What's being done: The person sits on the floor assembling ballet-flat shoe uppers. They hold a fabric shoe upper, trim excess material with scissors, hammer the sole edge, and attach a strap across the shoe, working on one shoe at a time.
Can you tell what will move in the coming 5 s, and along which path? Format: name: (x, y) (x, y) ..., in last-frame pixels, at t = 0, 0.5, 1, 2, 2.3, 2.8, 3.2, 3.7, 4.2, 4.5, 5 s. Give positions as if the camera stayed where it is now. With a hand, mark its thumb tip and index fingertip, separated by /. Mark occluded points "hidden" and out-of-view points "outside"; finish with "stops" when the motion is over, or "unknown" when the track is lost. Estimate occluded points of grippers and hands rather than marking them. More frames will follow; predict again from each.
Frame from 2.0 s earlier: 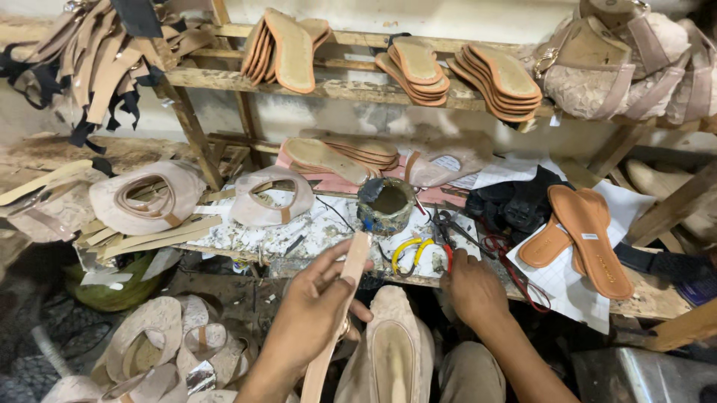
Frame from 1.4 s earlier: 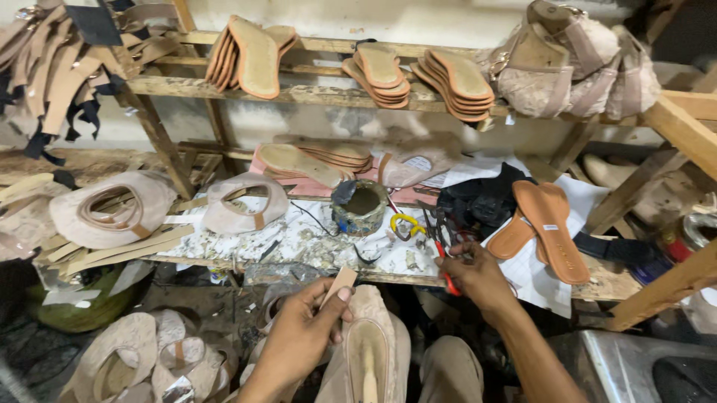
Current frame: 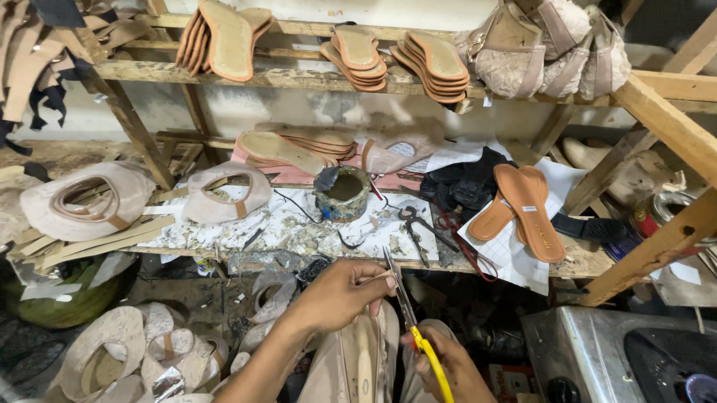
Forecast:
pale pink ballet flat on a last: (361, 358) (361, 358) (361, 358) (361, 358) (361, 358) (357, 365) (365, 354) (410, 370) (395, 360) (387, 311) (384, 299)
pink strap with gold buckle: (379, 281) (310, 282) (428, 313) (386, 329) (365, 351) (374, 348) (393, 353) (430, 365) (418, 345) (408, 308) (410, 313)
scissors with red and yellow handles: (410, 318) (427, 234) stops
left hand: (391, 284)/(385, 301) (314, 213)/(335, 217) (371, 245)/(398, 232) (361, 341)/(362, 308) (326, 343)/(333, 329) (344, 352)/(332, 329) (354, 351)/(340, 316) (380, 364)/(384, 358) (374, 340)/(377, 349) (368, 310)/(372, 316) (371, 315)/(374, 323)
right hand: (414, 356)/(406, 344) (430, 257)/(446, 245) (441, 342)/(430, 323) (393, 344)/(401, 324) (391, 348)/(387, 354) (406, 362)/(394, 345) (435, 382)/(408, 336) (459, 351)/(442, 329) (442, 332)/(412, 324) (433, 294)/(402, 292) (432, 299)/(404, 302)

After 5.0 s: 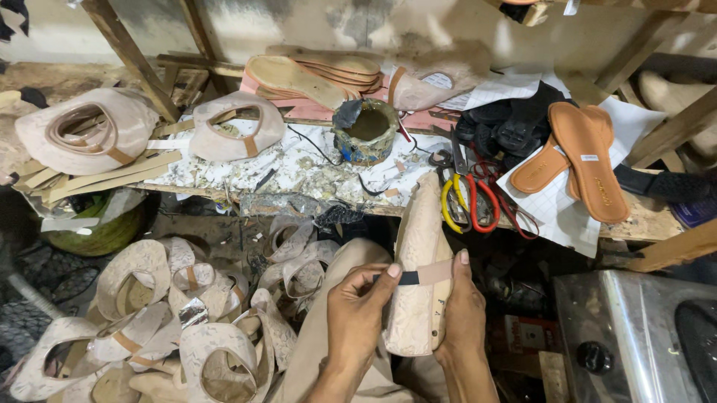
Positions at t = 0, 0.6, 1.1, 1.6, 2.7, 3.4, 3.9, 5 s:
pale pink ballet flat on a last: (420, 269) (414, 285) (419, 290) (414, 316) (342, 292) (323, 284) (328, 268) (332, 283)
pink strap with gold buckle: (437, 271) (435, 282) (434, 291) (436, 343) (410, 287) (360, 303) (356, 311) (357, 324)
left hand: (393, 271)/(396, 279) (388, 286)/(392, 294) (393, 292)/(397, 301) (400, 344)/(402, 296) (344, 279)/(308, 244) (343, 275)/(301, 259) (339, 276)/(324, 245) (342, 298)/(332, 263)
right hand: (463, 257)/(429, 257) (466, 266)/(427, 270) (459, 274)/(431, 272) (452, 302)/(426, 282) (379, 305)/(377, 299) (343, 326)/(369, 278) (378, 319)/(378, 305) (367, 335)/(385, 272)

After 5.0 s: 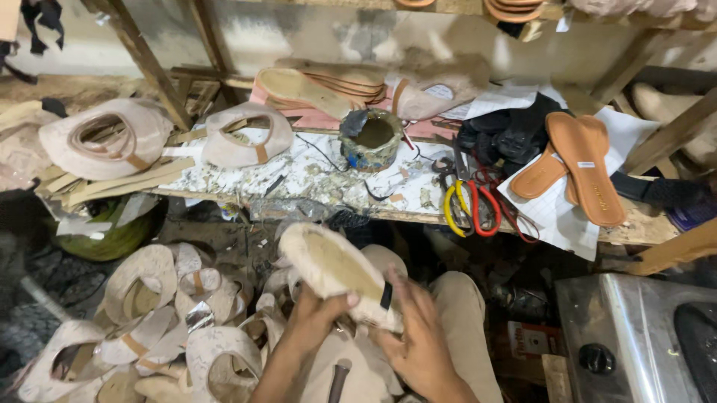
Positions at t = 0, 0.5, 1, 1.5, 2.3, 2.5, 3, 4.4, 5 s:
pale pink ballet flat on a last: (342, 278) (342, 267) (336, 248) (329, 251) (320, 252) (317, 253) (328, 249) (357, 253) (337, 334)
pink strap with gold buckle: (364, 319) (376, 295) (343, 303) (332, 311) (336, 314) (335, 317) (348, 314) (371, 315) (488, 355)
left hand: (349, 296)/(339, 263) (349, 282)/(326, 253) (321, 244)/(306, 226) (316, 257)/(313, 240) (314, 247)/(300, 228) (317, 250)/(296, 229) (336, 248)/(308, 223) (354, 245)/(323, 223) (353, 383)/(351, 285)
right hand: (374, 330)/(391, 270) (391, 285)/(391, 274) (362, 146)/(374, 122) (370, 135)/(383, 136) (397, 272)/(358, 258) (391, 276)/(354, 259) (397, 287)/(369, 259) (394, 340)/(394, 328) (572, 308)/(584, 287)

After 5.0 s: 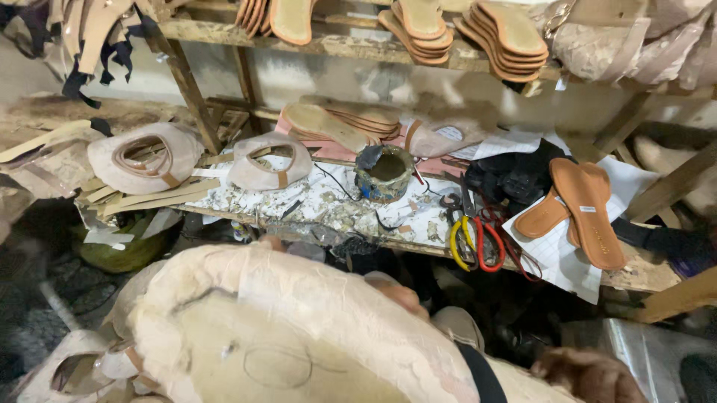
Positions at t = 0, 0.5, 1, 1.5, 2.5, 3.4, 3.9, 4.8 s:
pale pink ballet flat on a last: (347, 347) (347, 268) (341, 276) (352, 280) (356, 283) (343, 299) (341, 303) (340, 307)
pink strap with gold buckle: (482, 375) (364, 326) (366, 316) (376, 314) (383, 317) (386, 325) (386, 328) (384, 332)
left hand: (360, 393)/(362, 304) (339, 256)/(313, 235) (345, 267)/(313, 252) (351, 273)/(320, 250) (362, 287)/(334, 256) (354, 320)/(347, 294) (351, 326)/(351, 305) (351, 326)/(351, 309)
right hand: (571, 348)/(584, 328) (412, 363)/(426, 317) (398, 325)/(398, 313) (407, 321)/(406, 312) (411, 310)/(413, 302) (393, 319)/(400, 312) (393, 328)/(398, 318) (386, 332)/(396, 281)

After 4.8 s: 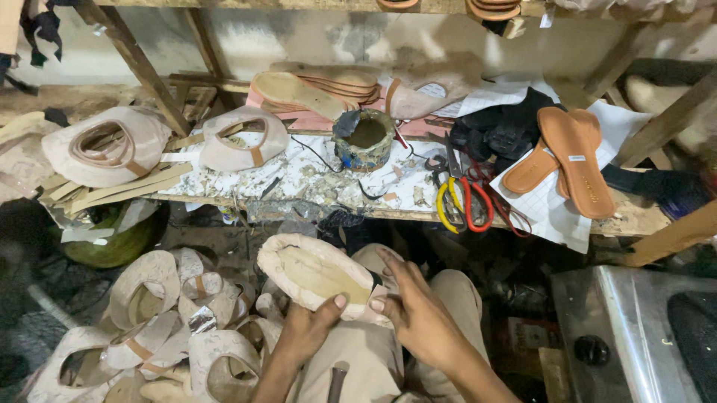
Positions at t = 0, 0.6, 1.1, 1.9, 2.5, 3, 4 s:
pale pink ballet flat on a last: (330, 281) (335, 280) (339, 267) (339, 270) (340, 270) (341, 271) (346, 273)
pink strap with gold buckle: (375, 302) (365, 293) (365, 276) (368, 282) (371, 287) (365, 286) (384, 294)
scissors with red and yellow handles: (459, 186) (457, 180) (460, 187) (446, 279) (438, 292) (429, 303) (453, 179)
left hand: (343, 299)/(343, 281) (359, 309)/(342, 276) (358, 287)/(333, 252) (361, 296)/(341, 259) (364, 299)/(347, 264) (366, 300)/(350, 262) (382, 313)/(372, 285)
right hand: (377, 302)/(384, 250) (440, 228)/(451, 205) (473, 212)/(477, 188) (445, 322)/(449, 270) (459, 329)/(450, 269) (452, 333)/(437, 284) (392, 302)/(395, 286)

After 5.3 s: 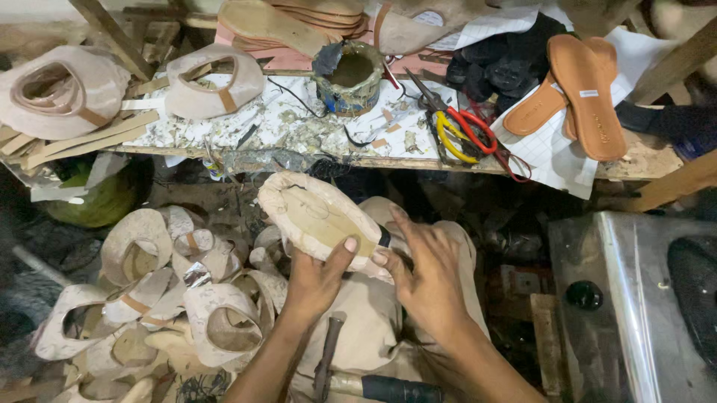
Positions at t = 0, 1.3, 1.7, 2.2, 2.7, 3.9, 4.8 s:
pale pink ballet flat on a last: (334, 227) (326, 232) (337, 230) (367, 258) (364, 235) (391, 272) (411, 247)
pink strap with gold buckle: (379, 253) (371, 247) (368, 243) (393, 246) (379, 243) (396, 280) (429, 258)
cobbler's hammer with black grip: (350, 384) (417, 254) (412, 294) (374, 375) stops
left hand: (351, 241)/(346, 222) (333, 232)/(309, 215) (329, 228)/(299, 213) (308, 233)/(339, 216) (323, 257)/(357, 226) (353, 247)/(366, 236) (396, 284)/(384, 279)
right hand: (382, 259)/(394, 209) (421, 278)/(419, 259) (413, 308)/(403, 291) (435, 301)/(420, 277) (406, 307)/(427, 272) (440, 268)/(429, 229) (447, 262)/(418, 252)

